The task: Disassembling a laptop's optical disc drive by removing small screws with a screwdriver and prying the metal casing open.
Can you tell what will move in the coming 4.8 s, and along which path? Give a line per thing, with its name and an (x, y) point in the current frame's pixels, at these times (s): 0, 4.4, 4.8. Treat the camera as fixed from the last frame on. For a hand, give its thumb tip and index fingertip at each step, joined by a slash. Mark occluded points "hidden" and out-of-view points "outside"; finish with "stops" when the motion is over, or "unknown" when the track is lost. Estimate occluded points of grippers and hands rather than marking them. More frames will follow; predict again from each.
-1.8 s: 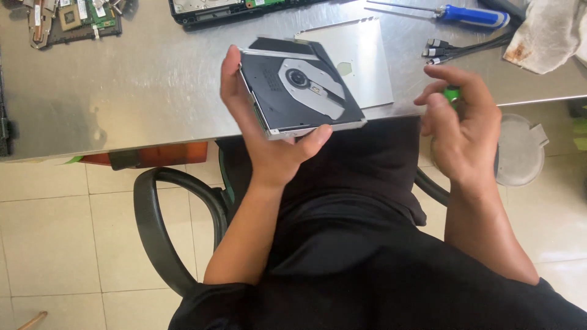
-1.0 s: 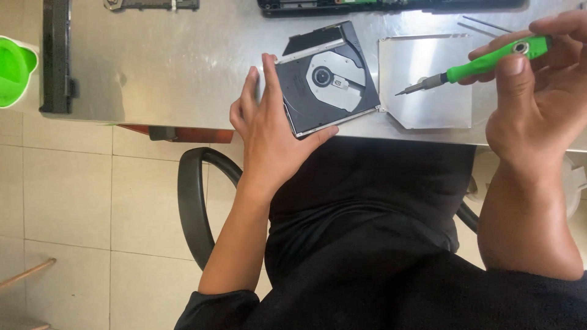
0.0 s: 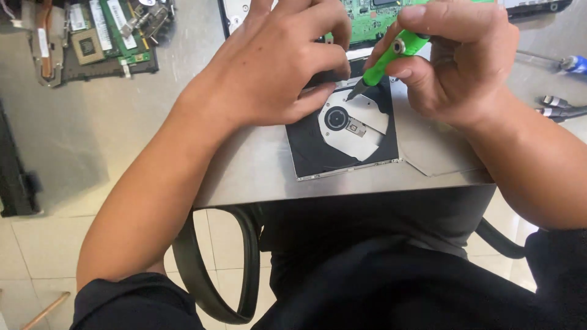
green screwdriver: (385, 62) (366, 78) (364, 86)
left hand: (333, 85)/(337, 74) (354, 93)/(357, 82) (355, 94)/(356, 80)
right hand: (398, 72)/(414, 16) (388, 97)/(382, 46) (384, 103)/(383, 73)

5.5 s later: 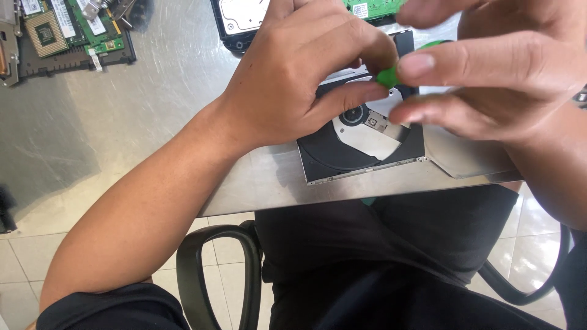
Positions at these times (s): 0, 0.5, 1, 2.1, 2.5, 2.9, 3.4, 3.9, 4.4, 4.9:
green screwdriver: (393, 75) (413, 53) (400, 68) (413, 51) (407, 60) (435, 52) (420, 66) (429, 51) (420, 48) (409, 63)
left hand: (392, 86)/(388, 65) (366, 78)/(373, 60) (355, 74)/(344, 80) (354, 81)/(351, 81) (358, 75)/(349, 81) (356, 81)/(342, 55) (353, 80)/(323, 55) (353, 78)/(322, 57) (347, 80)/(322, 55) (349, 79)/(323, 58)
right hand: (405, 104)/(415, 59) (436, 68)/(438, 20) (409, 79)/(433, 27) (430, 65)/(431, 8) (431, 69)/(439, 25) (395, 102)/(395, 42) (378, 96)/(382, 78) (374, 98)/(381, 73) (379, 84)/(379, 51) (371, 101)/(379, 41)

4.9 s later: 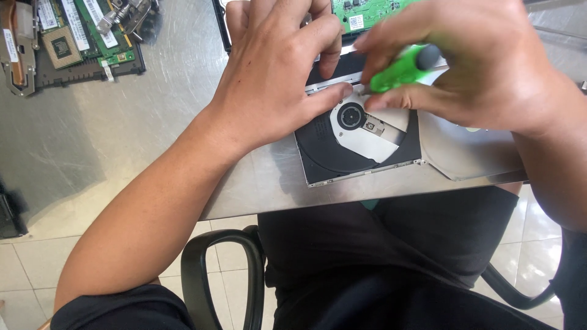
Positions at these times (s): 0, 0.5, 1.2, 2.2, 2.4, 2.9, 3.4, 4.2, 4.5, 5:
green screwdriver: (400, 72) (407, 55) (410, 52) (424, 58) (422, 49) (419, 54) (409, 51) (415, 49) (414, 53) (397, 59)
left hand: (346, 87)/(320, 68) (347, 90)/(321, 68) (348, 88)/(328, 67) (345, 88)/(326, 67) (346, 87)/(325, 67) (347, 85)/(324, 68) (346, 85)/(326, 68) (345, 83)/(325, 68) (345, 81)/(326, 66) (341, 73)/(339, 47)
right hand: (366, 107)/(371, 52) (383, 73)/(376, 53) (380, 74)/(383, 56) (371, 103)/(373, 77) (378, 96)/(375, 60) (378, 95)/(375, 67) (377, 98)/(364, 74) (380, 88)/(372, 75) (372, 93)/(372, 66) (364, 103)/(374, 75)

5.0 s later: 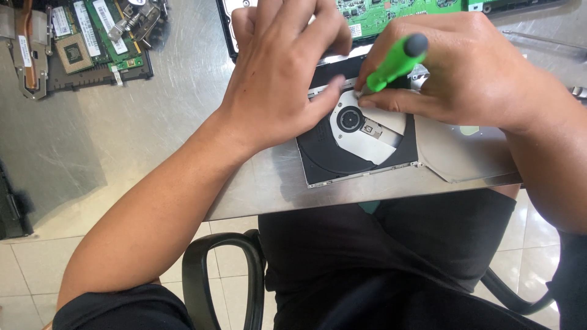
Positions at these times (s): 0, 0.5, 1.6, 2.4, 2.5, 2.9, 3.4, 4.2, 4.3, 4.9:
green screwdriver: (393, 64) (381, 74) (406, 57) (420, 54) (422, 70) (421, 55) (420, 53) (387, 99) (387, 107) (367, 108)
left hand: (340, 77)/(338, 53) (390, 86)/(394, 43) (334, 70)/(329, 61) (344, 91)/(329, 78) (346, 88)/(329, 77) (345, 85)/(327, 81) (343, 86)/(327, 83) (345, 86)/(330, 73) stops
right hand: (362, 105)/(371, 79) (365, 99)/(360, 78) (366, 103)/(373, 74) (375, 107)/(370, 46) (370, 112)/(367, 66) (373, 99)/(367, 65) (397, 88)/(374, 88) (376, 107)/(371, 95) (375, 117)/(370, 99) (361, 105)/(371, 90)

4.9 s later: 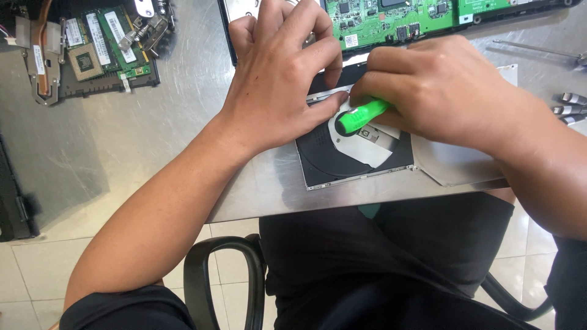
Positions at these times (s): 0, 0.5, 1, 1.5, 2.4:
green screwdriver: (364, 113) (363, 117) (352, 119) (358, 117) (357, 115)
right hand: (358, 109)/(367, 95) (365, 98)/(367, 96) (365, 117)/(363, 94) (369, 107)/(366, 94) (369, 104)/(369, 93)

